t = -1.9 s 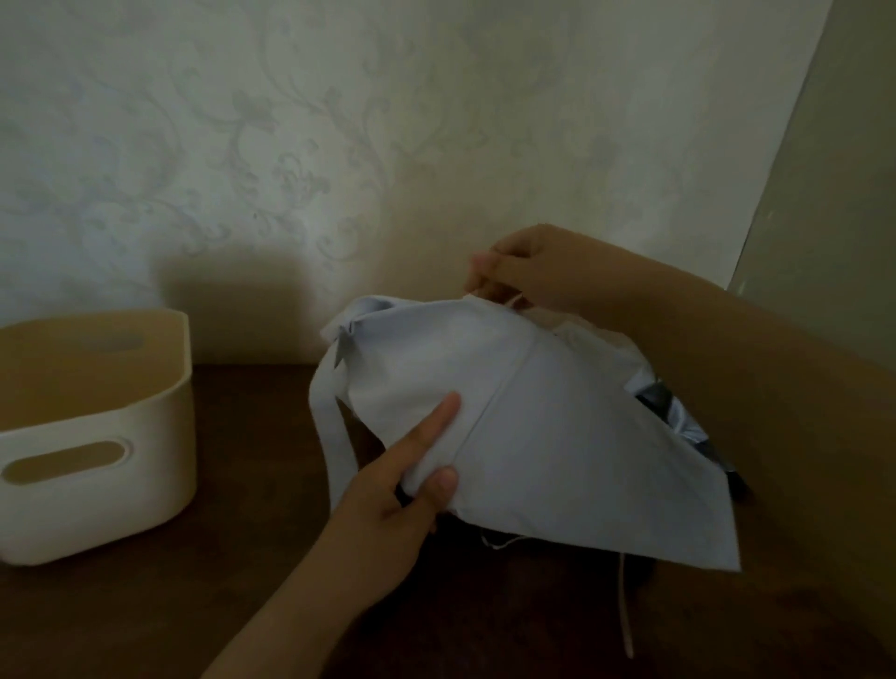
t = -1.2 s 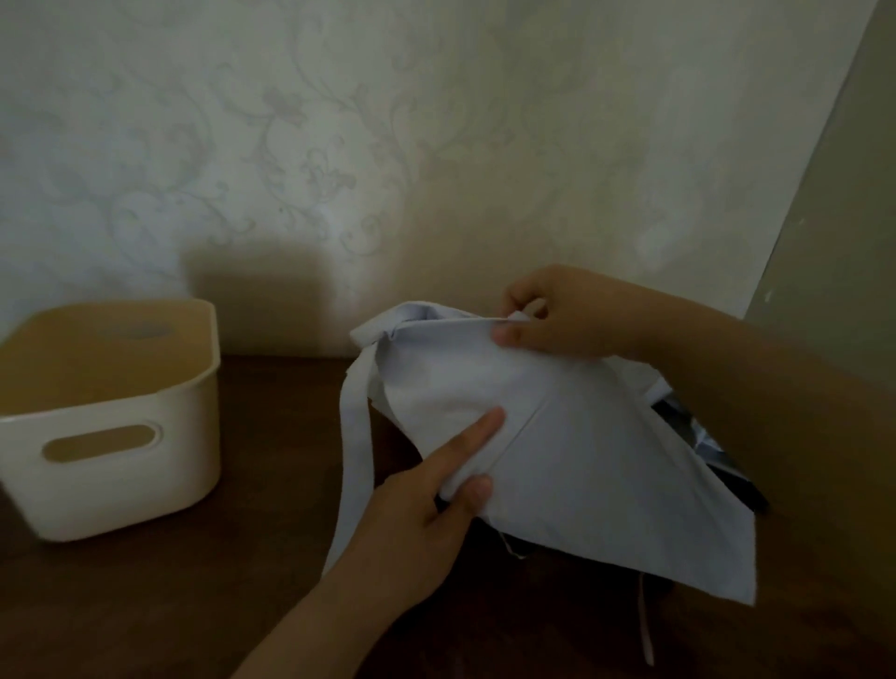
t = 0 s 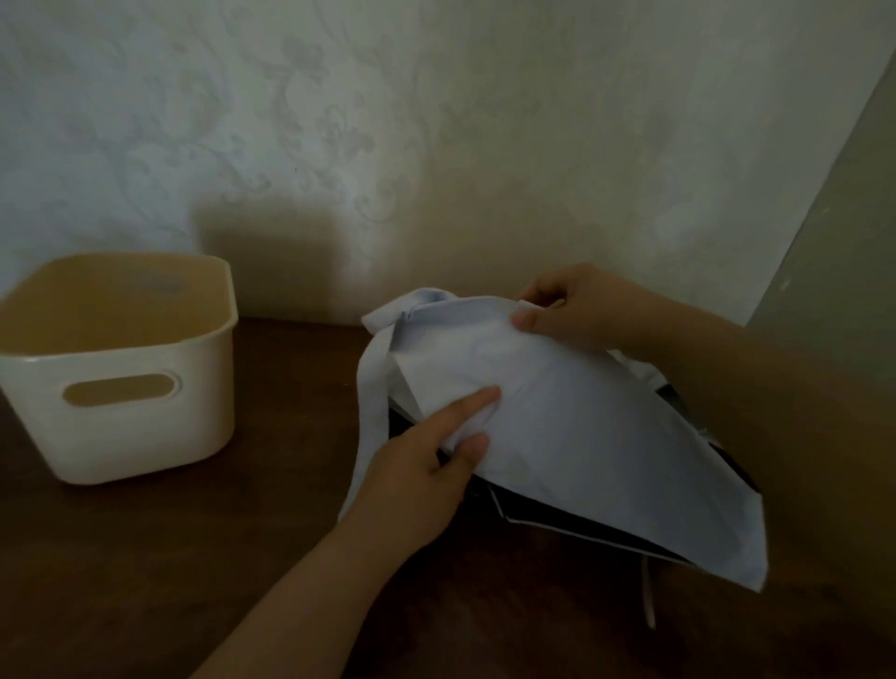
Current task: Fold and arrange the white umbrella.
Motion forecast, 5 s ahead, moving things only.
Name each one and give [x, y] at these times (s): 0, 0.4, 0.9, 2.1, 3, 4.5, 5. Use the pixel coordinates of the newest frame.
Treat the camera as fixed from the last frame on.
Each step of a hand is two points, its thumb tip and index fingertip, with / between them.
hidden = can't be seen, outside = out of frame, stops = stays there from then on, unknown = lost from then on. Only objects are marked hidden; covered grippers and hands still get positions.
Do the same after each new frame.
white umbrella with black lining: [521, 413] [536, 434] [545, 436] [487, 393] [457, 371] [458, 345] [453, 346]
left hand: [492, 434]/[509, 385] [513, 472]/[541, 414] [520, 496]/[550, 449] [457, 407]/[463, 365] [468, 401]/[439, 343] [448, 398]/[406, 319] [434, 391]/[409, 314]
right hand: [509, 316]/[511, 318] [481, 315]/[524, 331] [477, 282]/[467, 275] [538, 402]/[523, 342] [493, 342]/[490, 363] [640, 341]/[637, 309] [660, 373]/[624, 352]

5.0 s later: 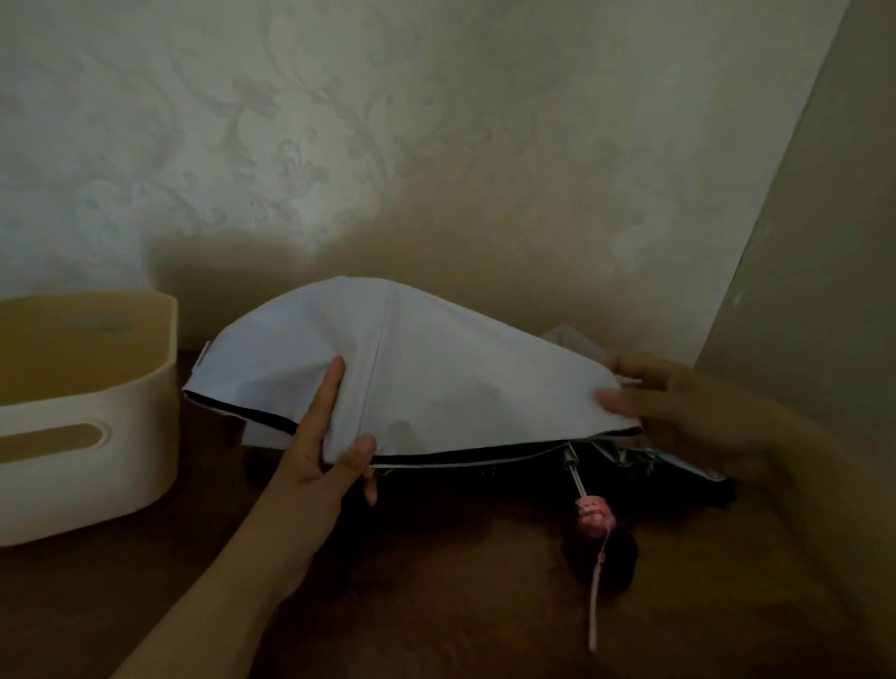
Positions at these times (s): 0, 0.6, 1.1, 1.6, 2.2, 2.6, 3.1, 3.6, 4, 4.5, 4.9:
white umbrella with black lining: [392, 381] [427, 394] [433, 395] [434, 391] [444, 400] [431, 397] [409, 398] [406, 404] [412, 422] [402, 412] [428, 411]
left hand: [376, 427]/[344, 351] [412, 455]/[389, 373] unknown
right hand: [596, 400]/[565, 379] [497, 340]/[509, 324] [454, 327]/[456, 345] [465, 314]/[473, 322] [452, 332]/[452, 301] [471, 346]/[501, 328] [600, 394]/[608, 388] [512, 288]/[463, 291] [339, 324]/[316, 310] [395, 418]/[374, 406] [448, 307]/[446, 271]

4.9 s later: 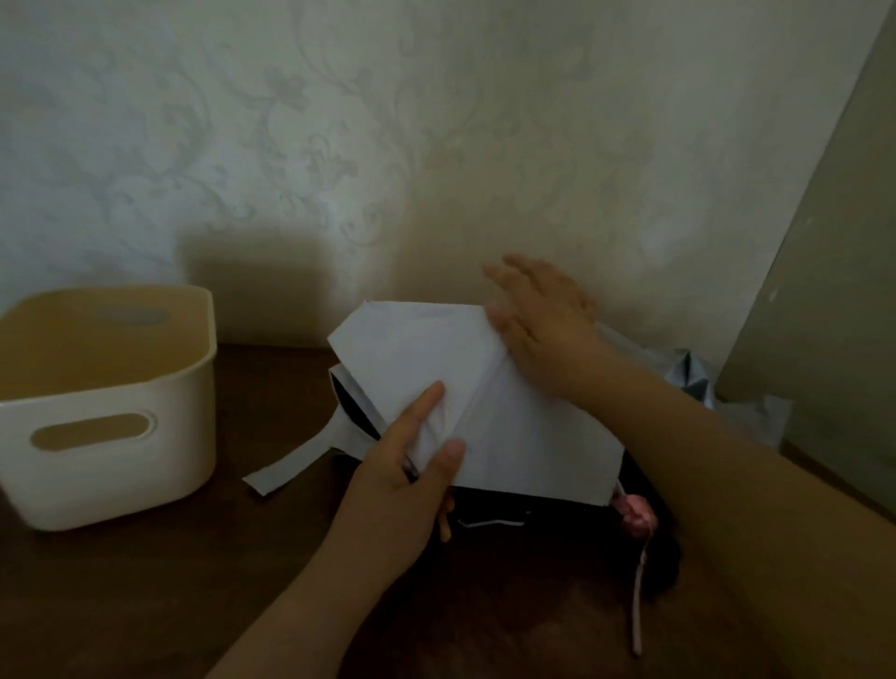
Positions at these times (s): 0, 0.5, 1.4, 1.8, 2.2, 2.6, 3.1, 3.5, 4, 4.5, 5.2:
white umbrella with black lining: [469, 406] [392, 373] [430, 385] [465, 389] [479, 392] [484, 389] [490, 382] [496, 375] [518, 384] [524, 384] [528, 404]
left hand: [467, 433]/[455, 377] [389, 402]/[366, 351] [429, 421]/[411, 368] [471, 452]/[457, 377] [464, 448]/[420, 379] [466, 452]/[436, 382] unknown
right hand: [489, 301]/[483, 265] [532, 375]/[523, 387] [439, 424]/[461, 391] [446, 425]/[444, 415] [445, 431]/[470, 393] [442, 427]/[477, 377] [494, 382]/[502, 390] [522, 336]/[544, 326] [555, 338]/[530, 310] [521, 306]/[526, 302] [522, 303]/[541, 331]

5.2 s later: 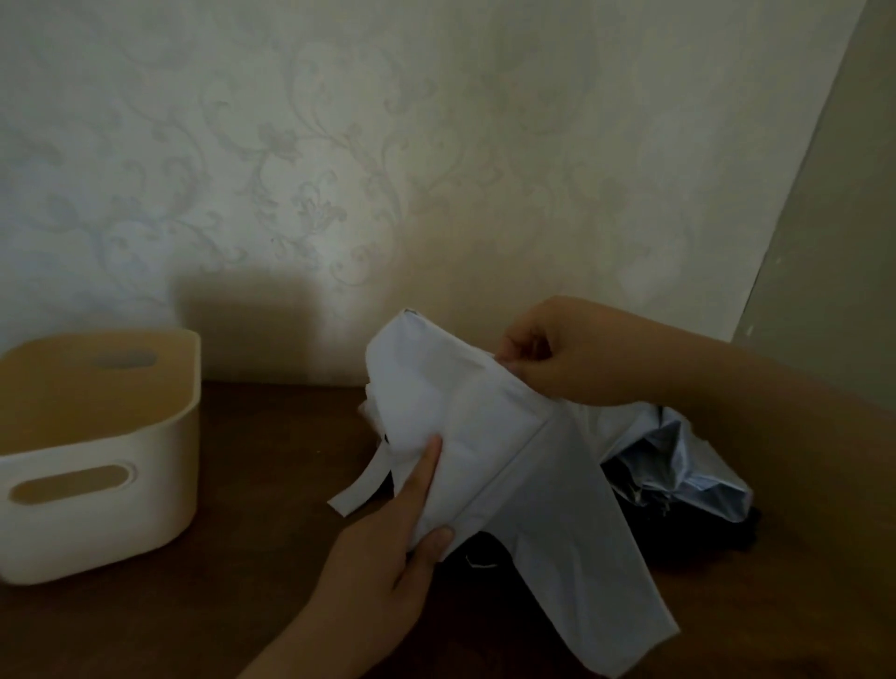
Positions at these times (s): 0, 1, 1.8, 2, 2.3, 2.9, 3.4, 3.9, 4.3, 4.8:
white umbrella with black lining: [497, 455] [504, 473] [495, 460] [490, 458] [445, 425] [432, 421] [428, 417] [414, 420] [430, 432] [424, 435]
left hand: [454, 520]/[424, 431] [479, 550]/[452, 461] [445, 504]/[425, 423] [432, 496]/[405, 418] [400, 463]/[363, 397] [393, 460]/[351, 400] [413, 466]/[370, 405] [399, 458]/[349, 401] [416, 474]/[368, 413] [411, 481]/[362, 405]
right hand: [492, 356]/[507, 386] [423, 320]/[445, 332] [495, 315]/[500, 320] [496, 344]/[527, 374] [558, 453]/[557, 454] [586, 419]/[591, 383] [441, 420]/[468, 468] [432, 481]/[445, 468] [409, 512]/[426, 492] [466, 456]/[469, 448]

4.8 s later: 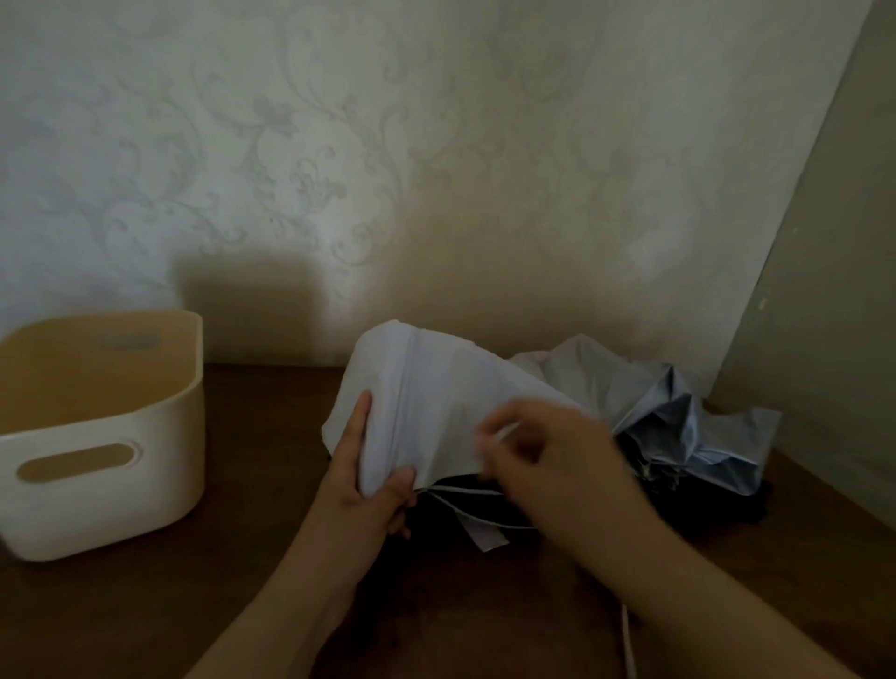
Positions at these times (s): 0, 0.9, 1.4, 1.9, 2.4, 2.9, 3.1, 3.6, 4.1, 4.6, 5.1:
white umbrella with black lining: [427, 410] [433, 389] [452, 405] [458, 404] [456, 404] [441, 403] [444, 401] [430, 398] [400, 376] [377, 371] [400, 379]
left hand: [415, 456]/[364, 380] [399, 437]/[345, 366] [432, 463]/[383, 367] [434, 466]/[389, 369] [434, 453]/[386, 370] [424, 450]/[371, 370] [425, 452]/[373, 364] [389, 434]/[338, 356] [365, 419]/[307, 355] [350, 413]/[292, 350] [366, 425]/[306, 353]
right hand: [471, 429]/[473, 421] [615, 393]/[625, 383] [496, 329]/[506, 323] [501, 318]/[529, 350] [488, 350]/[521, 368] [513, 368]/[522, 347] [517, 360]/[534, 356] [570, 488]/[557, 480] [554, 367]/[553, 402] [545, 359]/[526, 371] [549, 341]/[525, 338]

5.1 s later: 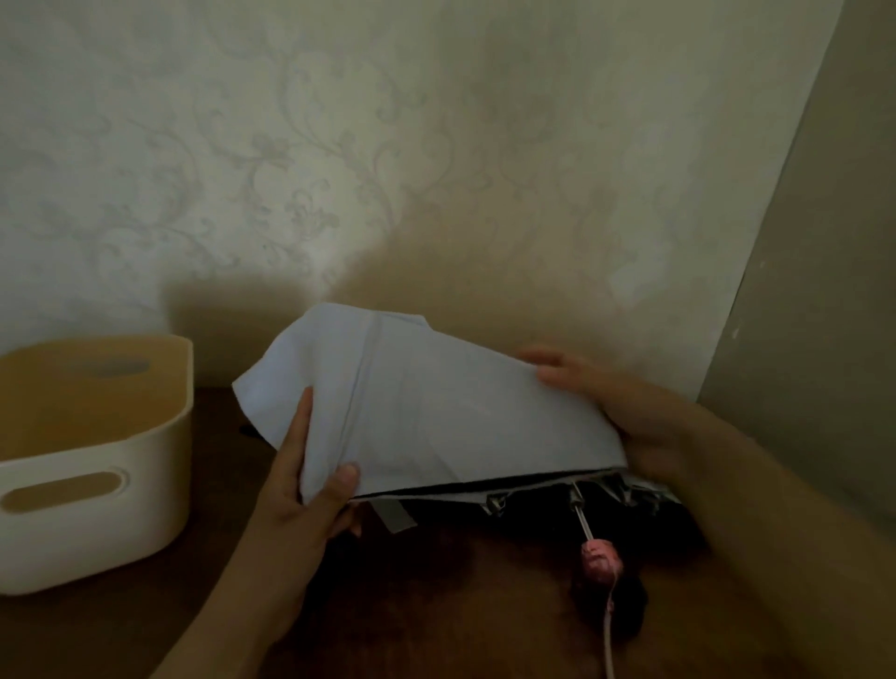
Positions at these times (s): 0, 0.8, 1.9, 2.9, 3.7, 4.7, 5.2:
white umbrella with black lining: [389, 409] [387, 408] [379, 410] [415, 436] [466, 467] [432, 441] [413, 436]
left hand: [355, 453]/[299, 384] [355, 457]/[290, 382] [364, 451]/[397, 444] [391, 470]/[358, 393] [420, 491]/[383, 401] [422, 498]/[386, 395] [421, 493]/[366, 403]
right hand: [531, 373]/[510, 369] [558, 407]/[585, 387] [337, 430]/[290, 411] [449, 330]/[441, 320] [455, 349]/[452, 363] [481, 408]/[504, 383] [390, 444]/[394, 480]

